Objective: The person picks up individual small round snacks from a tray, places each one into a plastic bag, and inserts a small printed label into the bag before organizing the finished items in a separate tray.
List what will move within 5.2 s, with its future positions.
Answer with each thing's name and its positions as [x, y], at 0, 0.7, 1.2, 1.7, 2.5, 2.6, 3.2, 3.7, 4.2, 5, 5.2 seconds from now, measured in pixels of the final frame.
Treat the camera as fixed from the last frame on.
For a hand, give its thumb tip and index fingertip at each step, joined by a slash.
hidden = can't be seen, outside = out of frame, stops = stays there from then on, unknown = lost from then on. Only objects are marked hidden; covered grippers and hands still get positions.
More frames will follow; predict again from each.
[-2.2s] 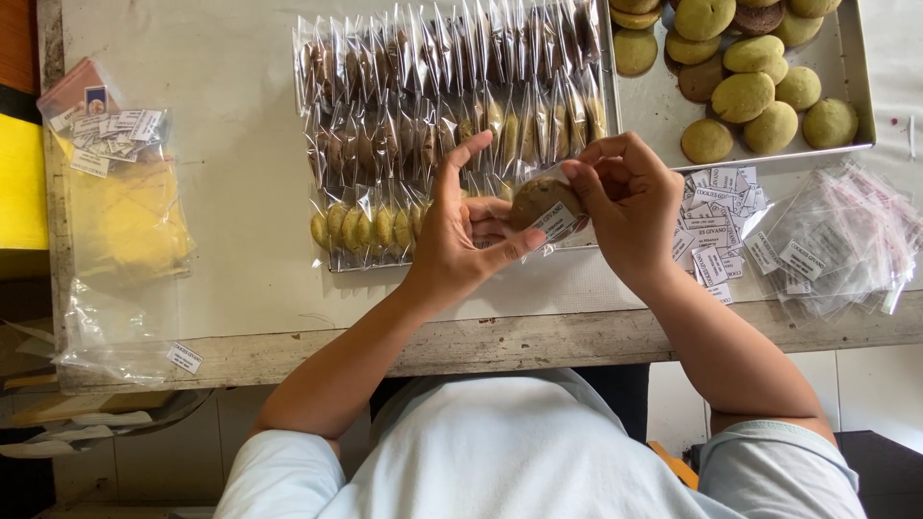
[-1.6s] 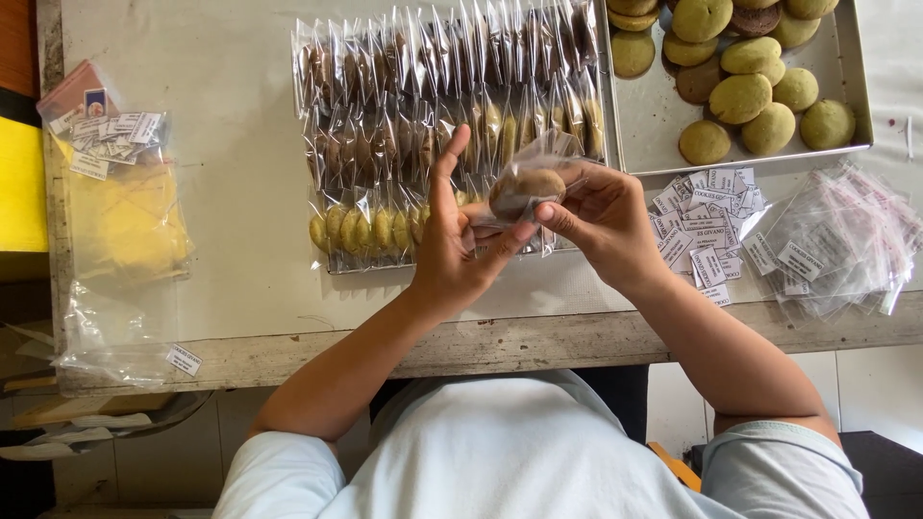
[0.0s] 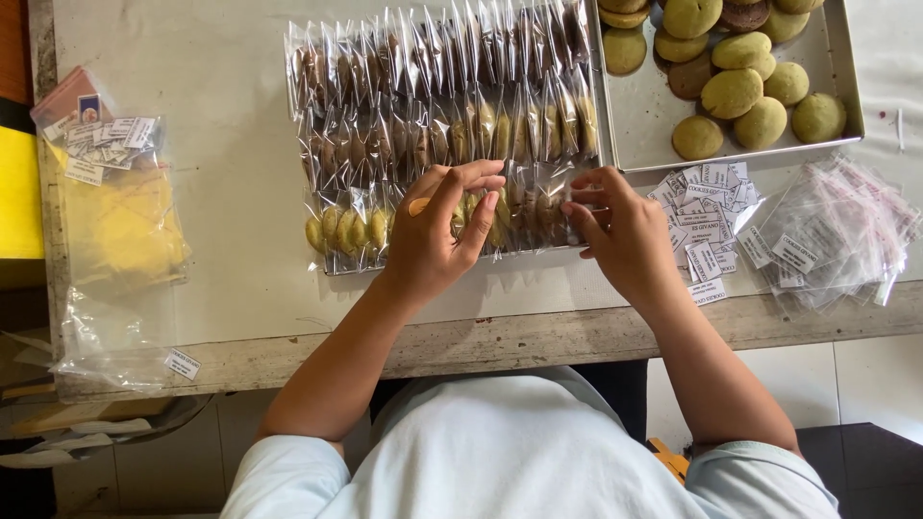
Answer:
clear plastic bag with label: hidden hidden [819, 248] [784, 177] [511, 208] [511, 217] [519, 212] [492, 172] [516, 173] stops
left hand: [495, 197]/[502, 171] [496, 200]/[500, 176] [494, 203]/[498, 176] [509, 227]/[507, 176] [504, 214]/[493, 175] [508, 218]/[497, 185] [501, 215]/[502, 210] [504, 225]/[512, 193] [528, 245]/[553, 214] [487, 195]/[498, 138] [490, 198]/[498, 135]
right hand: [568, 208]/[576, 188] [665, 183]/[658, 163] [818, 216]/[864, 214] [782, 203]/[837, 133] [518, 202]/[520, 183] [518, 200]/[524, 189] [548, 196]/[549, 196] [519, 195]/[513, 193] [562, 179]/[508, 166] [572, 185]/[510, 194] [570, 186]/[511, 194]

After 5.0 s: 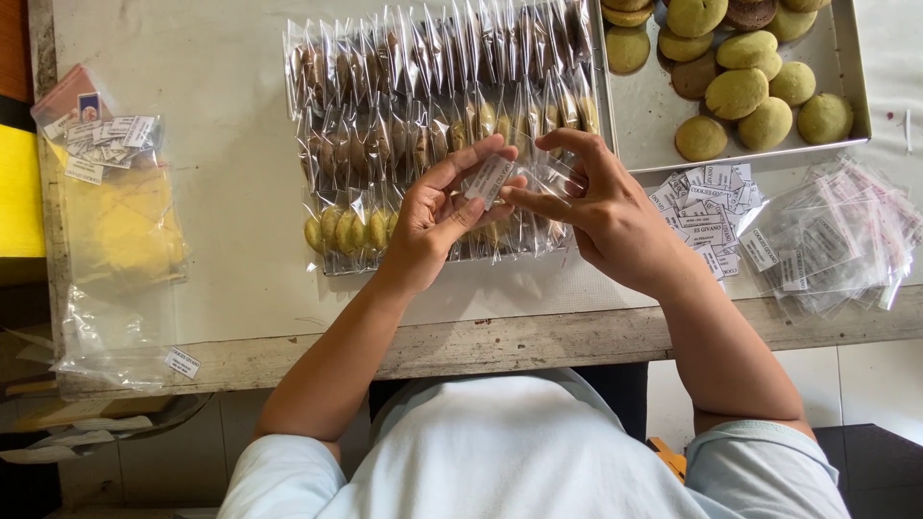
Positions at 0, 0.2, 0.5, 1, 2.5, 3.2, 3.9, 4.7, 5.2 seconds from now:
round green cookie: [747, 49] [747, 49] [747, 49] [747, 49] [756, 44] [778, 37] [581, 180] [532, 176] [516, 184]
left hand: [486, 199]/[497, 142] [489, 202]/[498, 139] [494, 211]/[495, 133] [498, 205]/[508, 164] [465, 174]/[472, 168] [465, 175]/[473, 169] [466, 177]/[474, 168] [478, 188]/[480, 159] [497, 205]/[488, 152]
right hand: [572, 190]/[509, 199] [570, 191]/[511, 198] [568, 191]/[508, 193] [583, 194]/[511, 192] [739, 54]/[779, 40] [795, 15]/[791, 17] [601, 181]/[594, 179] [569, 179]/[554, 196] [556, 186]/[546, 202]

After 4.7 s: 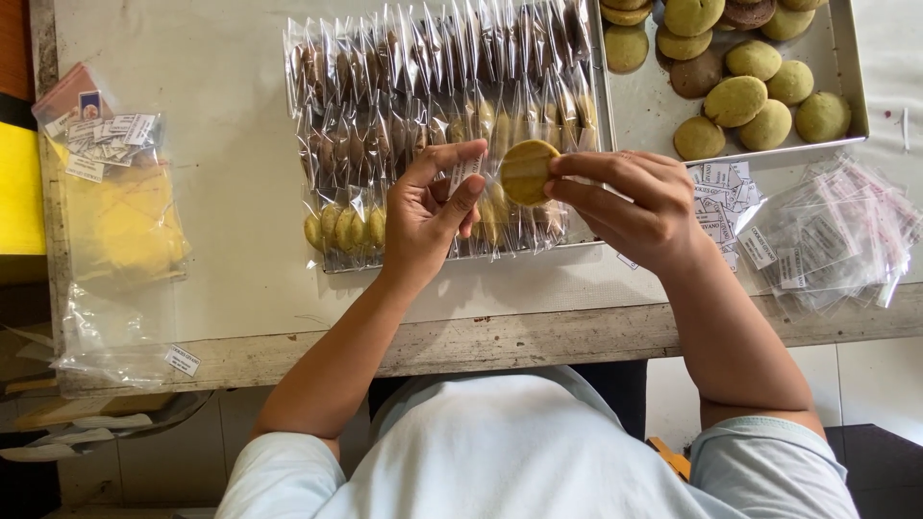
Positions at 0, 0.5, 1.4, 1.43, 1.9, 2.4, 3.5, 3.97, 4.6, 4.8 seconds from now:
clear plastic bag with label: [512, 176] [509, 181] [501, 174] [500, 174] [503, 189] [501, 199] [507, 183] [506, 176] [509, 166] [510, 165]
round green cookie: [529, 172] [513, 179] [489, 174] [489, 174] [490, 190] [492, 191] [510, 201] [507, 194] stops
left hand: [476, 185]/[478, 156] [495, 201]/[486, 149] [496, 209]/[478, 139] [497, 210]/[479, 139] [506, 222]/[503, 157] [501, 229]/[470, 147] [493, 207]/[488, 190] [462, 183]/[431, 150] [480, 190]/[480, 172] [479, 187]/[478, 167]
right hand: [566, 175]/[551, 193] [554, 183]/[543, 199] [524, 186]/[530, 191] [526, 187]/[532, 191] [515, 200]/[542, 167] [506, 206]/[511, 198] [521, 189]/[531, 183] [547, 164]/[562, 158] [529, 181]/[540, 164] [537, 177]/[542, 164]

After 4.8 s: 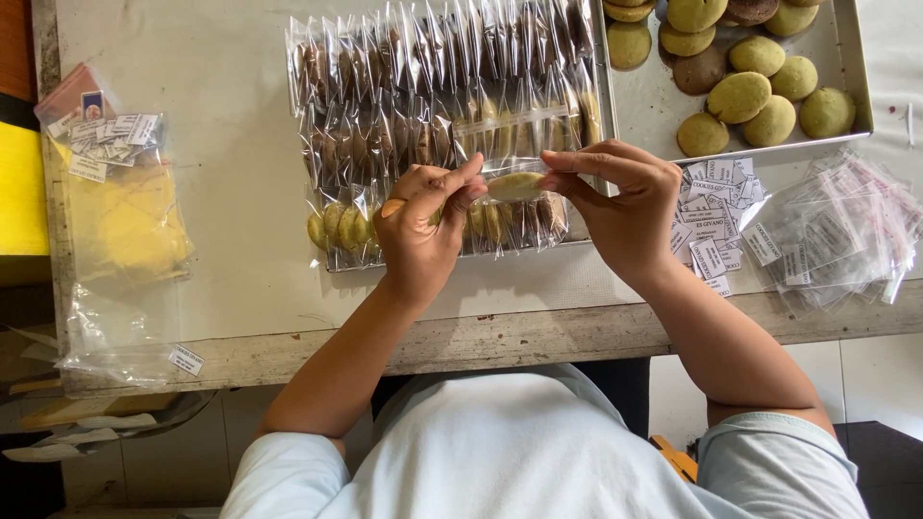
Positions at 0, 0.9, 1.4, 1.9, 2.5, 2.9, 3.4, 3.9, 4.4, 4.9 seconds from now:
clear plastic bag with label: [513, 161] [534, 206] [530, 206] [575, 199] [572, 203] [568, 194] [570, 200] stops
round green cookie: [515, 186] [533, 201] [525, 204] [573, 199] [572, 203] [566, 193] [570, 200] stops
clear plastic bag with label: hidden hidden hidden hidden hidden hidden hidden hidden [795, 236] [588, 247]
left hand: [483, 184]/[482, 164] [491, 194]/[491, 216] [526, 244]/[493, 156] [530, 232]/[549, 199] [541, 250]/[563, 231] [555, 260]/[577, 239] [548, 254]/[566, 243] [543, 259]/[567, 232] [536, 257]/[564, 232] [511, 264]/[491, 142]
right hand: [541, 174]/[546, 161] [565, 164]/[559, 171] [540, 190]/[543, 147] [587, 186]/[566, 150] [584, 190]/[577, 156] [581, 195]/[573, 163] [582, 205]/[575, 172] [674, 170]/[664, 139] [793, 229]/[823, 234] [602, 234]/[604, 184]

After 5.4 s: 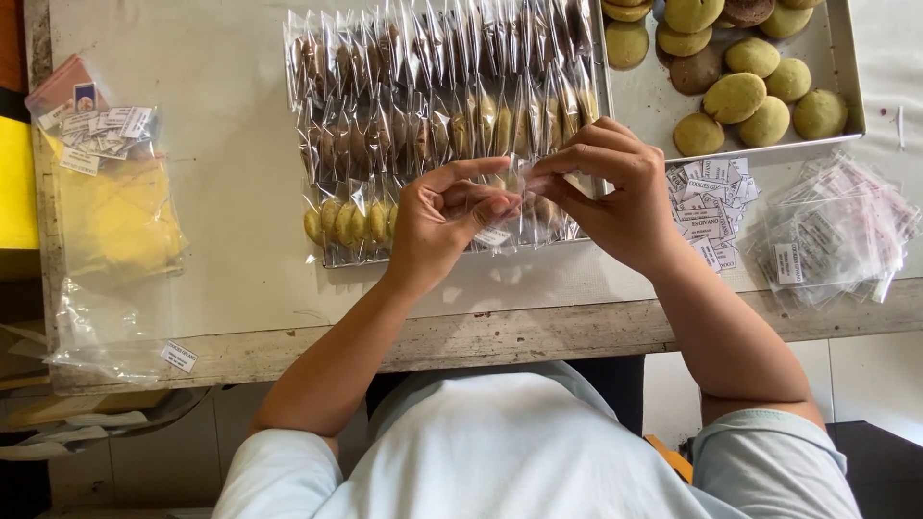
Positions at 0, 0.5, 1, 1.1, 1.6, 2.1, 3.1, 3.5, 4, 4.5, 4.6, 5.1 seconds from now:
clear plastic bag with label: [508, 209] [504, 201] [511, 206] [501, 208] [520, 186] [512, 171] [515, 171] [517, 170] [512, 164] [514, 164] [513, 165] [520, 169]
green cookie with brown underside: [734, 97] [734, 97] [734, 97] [734, 97] [734, 97] [734, 97] [776, 44] [784, 37] [734, 58] [572, 163] [560, 169] [531, 174]
left hand: [509, 205]/[504, 162] [503, 206]/[483, 153] [510, 220]/[493, 174] [501, 253]/[489, 171] [500, 210]/[520, 182] [464, 175]/[484, 161] [467, 173]/[485, 161] [468, 173]/[486, 161] [469, 172]/[482, 152] [475, 175]/[486, 151] [477, 176]/[488, 152] [480, 184]/[463, 113]
right hand: [527, 178]/[531, 174] [521, 207]/[521, 200] [533, 214]/[525, 207] [541, 194]/[525, 201] [545, 186]/[518, 198] [810, 34]/[807, 17] [726, 57]/[779, 23] [769, 26]/[794, 15] [721, 71]/[759, 40] [587, 166]/[578, 178] [567, 181]/[566, 186] [566, 166]/[555, 188]

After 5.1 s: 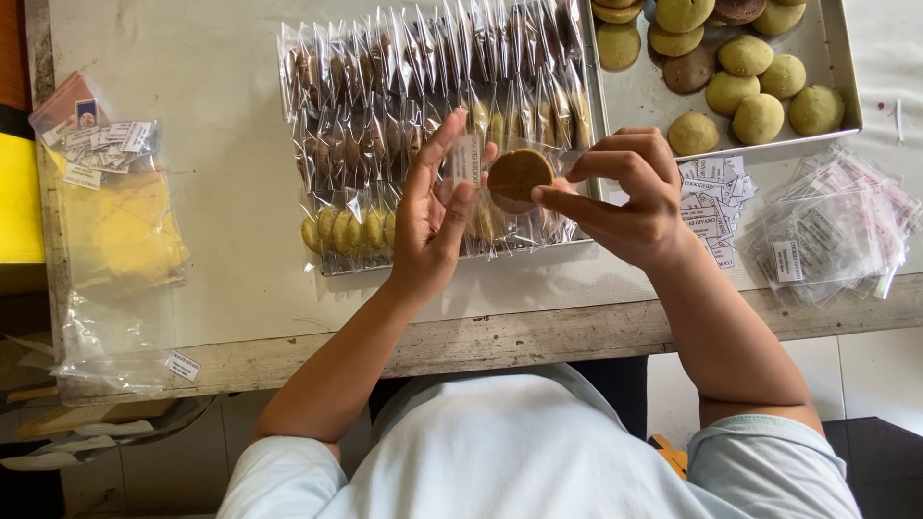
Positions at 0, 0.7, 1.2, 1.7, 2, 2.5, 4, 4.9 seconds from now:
clear plastic bag with label: [512, 174] [517, 185] [507, 183] [504, 186] [506, 196] [510, 205] [522, 199] [538, 180]
green cookie with brown underside: [519, 180] [508, 187] [497, 186] [491, 185] [492, 201] [499, 211] [492, 196] [538, 205]
left hand: [473, 190]/[454, 121] [498, 220]/[494, 133] [484, 210]/[466, 120] [490, 214]/[496, 142] [495, 217]/[499, 143] [500, 234]/[508, 149] [492, 224]/[512, 156] [501, 218]/[510, 185]
right hand: [557, 171]/[547, 193] [536, 184]/[537, 195] [533, 185]/[537, 171] [521, 209]/[507, 148] [519, 222]/[501, 163] [519, 239]/[494, 160] [686, 52]/[674, 84] [558, 155]/[563, 151]

